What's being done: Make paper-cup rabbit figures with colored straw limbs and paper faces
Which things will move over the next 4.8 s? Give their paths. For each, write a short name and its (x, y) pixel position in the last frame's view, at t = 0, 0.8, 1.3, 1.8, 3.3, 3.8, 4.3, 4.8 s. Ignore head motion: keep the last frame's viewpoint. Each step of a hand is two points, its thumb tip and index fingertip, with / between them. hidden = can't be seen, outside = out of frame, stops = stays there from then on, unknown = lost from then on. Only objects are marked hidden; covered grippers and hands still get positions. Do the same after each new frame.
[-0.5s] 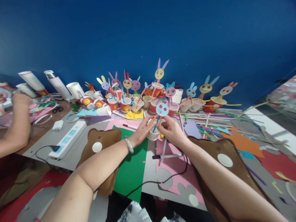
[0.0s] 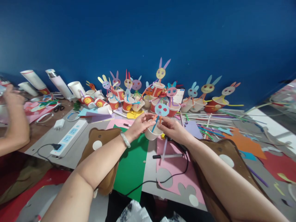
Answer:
white paper cup figure with blue paper face and straws: (154, 126) (149, 133) (150, 133) (150, 133) (150, 133) (151, 133) (149, 130) (151, 129)
left hand: (157, 122)/(156, 117) (152, 115)/(149, 119) (148, 112)/(148, 117) (154, 118)/(151, 120) (154, 119)/(152, 120) (156, 120)/(153, 122) (154, 118)/(151, 121) (160, 131)/(156, 124)
right hand: (156, 125)/(152, 122) (152, 130)/(149, 131) (153, 129)/(151, 131) (152, 129)/(151, 132) (153, 129)/(152, 133) (152, 126)/(152, 129) (155, 129)/(155, 124) (156, 125)/(159, 126)

